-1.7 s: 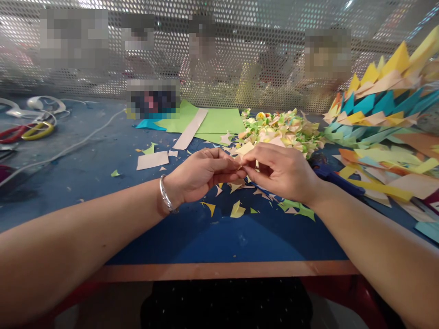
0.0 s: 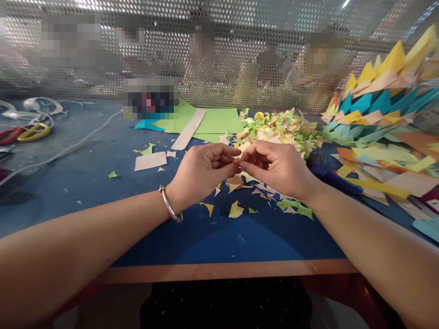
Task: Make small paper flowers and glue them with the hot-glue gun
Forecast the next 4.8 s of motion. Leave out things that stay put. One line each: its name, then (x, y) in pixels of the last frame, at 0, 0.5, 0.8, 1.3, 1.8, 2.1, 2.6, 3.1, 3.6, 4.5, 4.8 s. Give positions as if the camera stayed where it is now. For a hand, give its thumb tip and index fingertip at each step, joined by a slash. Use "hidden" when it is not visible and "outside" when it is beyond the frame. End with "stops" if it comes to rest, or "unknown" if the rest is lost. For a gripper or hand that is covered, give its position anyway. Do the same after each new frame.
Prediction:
small yellow paper petal: (235, 210) (235, 210) (235, 210) (235, 210) (235, 210) (235, 210) (232, 200) (227, 171) (232, 173) (231, 167) (233, 168)
left hand: (243, 169)/(241, 157) (243, 170)/(239, 159) (245, 171)/(234, 160) (244, 172)/(239, 173) (246, 169)/(236, 182) (248, 195)/(234, 190) (226, 197)/(231, 189) (226, 177)/(231, 176) (223, 182)/(223, 188) (234, 174)/(234, 174) (234, 171)/(239, 171)
right hand: (239, 167)/(244, 169) (239, 167)/(243, 166) (238, 169)/(241, 164) (241, 168)/(244, 169) (244, 166)/(248, 168) (244, 166)/(253, 167) (245, 172)/(250, 173) (244, 175)/(248, 178) (243, 178)/(244, 181) (241, 174)/(242, 178) (241, 175)/(239, 176)

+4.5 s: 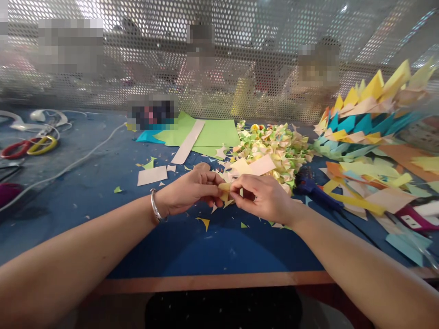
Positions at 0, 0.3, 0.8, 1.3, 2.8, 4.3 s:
left hand: (228, 195)/(228, 195) (228, 192)/(233, 192) (230, 188)/(232, 191) (232, 186)/(229, 191) (234, 186)/(231, 185) (228, 192)/(226, 192)
right hand: (234, 195)/(235, 199) (234, 195)/(233, 196) (232, 196)/(231, 193) (231, 196)/(230, 190) (231, 189)/(229, 179) unknown

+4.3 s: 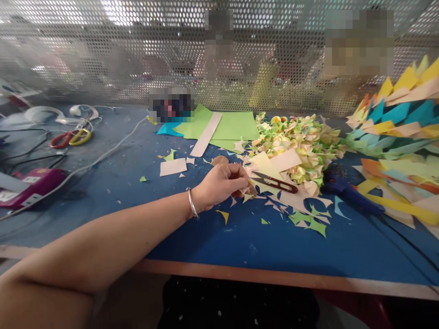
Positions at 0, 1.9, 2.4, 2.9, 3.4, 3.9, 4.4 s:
small yellow paper petal: (250, 186) (250, 187) (247, 179) (247, 172) (252, 173) stops
left hand: (249, 186)/(247, 186) (249, 190)/(248, 190) (254, 183)/(247, 182) (254, 177)/(244, 175) (259, 180)/(246, 174) (257, 179)/(247, 177) (257, 180)/(247, 181)

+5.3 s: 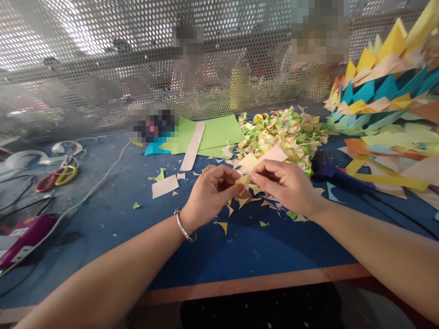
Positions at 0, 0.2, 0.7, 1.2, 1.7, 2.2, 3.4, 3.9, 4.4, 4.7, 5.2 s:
small yellow paper petal: (244, 180) (245, 184) (241, 184) (241, 186) (242, 186) (245, 188) (249, 189) (249, 189) (250, 188) (242, 185) (244, 183)
blue hot-glue gun: (341, 177) (341, 177) (341, 177) (340, 171) (360, 166) hidden (309, 205) (310, 204) (319, 204) (354, 181) (346, 168)
left hand: (246, 188)/(240, 183) (245, 189)/(247, 180) (241, 185)/(236, 184) (244, 187)/(237, 187) (245, 188)/(238, 187) (245, 189)/(240, 189) (246, 193)/(243, 194) (246, 192)/(243, 194) (244, 190)/(243, 192) (243, 187)/(236, 186) (246, 187)/(233, 185)
right hand: (252, 178)/(255, 186) (250, 177)/(254, 185) (324, 174)/(326, 171) (336, 179)/(341, 173) (356, 170)/(359, 179) unknown

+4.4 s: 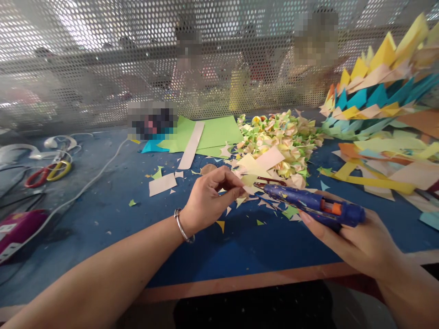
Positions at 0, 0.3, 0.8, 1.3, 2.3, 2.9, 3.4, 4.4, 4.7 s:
blue hot-glue gun: (314, 203) (347, 181) (339, 171) (340, 175) (343, 190) stops
left hand: (242, 189)/(241, 191) (241, 186)/(235, 185) (244, 186)/(232, 184) (246, 189)/(235, 187) (246, 190)/(246, 187) (244, 188)/(242, 191) (242, 188)/(242, 190) (250, 190)/(246, 186) (248, 189)/(246, 187)
right hand: (305, 215)/(303, 213) (334, 197)/(349, 209) (340, 175)/(346, 170) (275, 190)/(275, 180) (252, 188)/(255, 193) (252, 192)/(255, 196) (252, 191)/(254, 195) (251, 193)/(255, 192) (252, 192)/(257, 192)

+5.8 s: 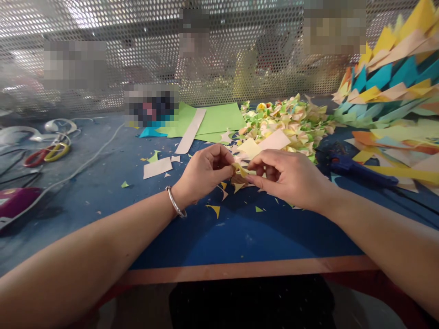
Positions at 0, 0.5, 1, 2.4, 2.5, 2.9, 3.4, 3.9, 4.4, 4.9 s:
small yellow paper petal: (241, 170) (241, 167) (245, 167) (246, 170) (246, 170) (249, 177) (252, 183) (253, 186) (253, 188) (253, 189)
blue hot-glue gun: (360, 172) (360, 172) (354, 168) (380, 149) (381, 149) (376, 168) (315, 202) (308, 204) (309, 205) (312, 204)
left hand: (236, 171)/(232, 166) (229, 171)/(231, 168) (235, 170)/(239, 166) (239, 172)/(239, 162) (239, 173)/(239, 162) (241, 179)/(242, 174) (243, 183)/(245, 182) (243, 184)/(247, 185) (244, 186)/(247, 188) (243, 188)/(248, 189)
right hand: (249, 177)/(253, 175) (274, 171)/(280, 170) (348, 171)/(356, 167) (366, 159)/(372, 169) (366, 160)/(373, 171) (345, 184)/(353, 201) (309, 211)/(312, 216) (306, 211)/(315, 219) (306, 211)/(321, 225) (309, 211)/(321, 223)

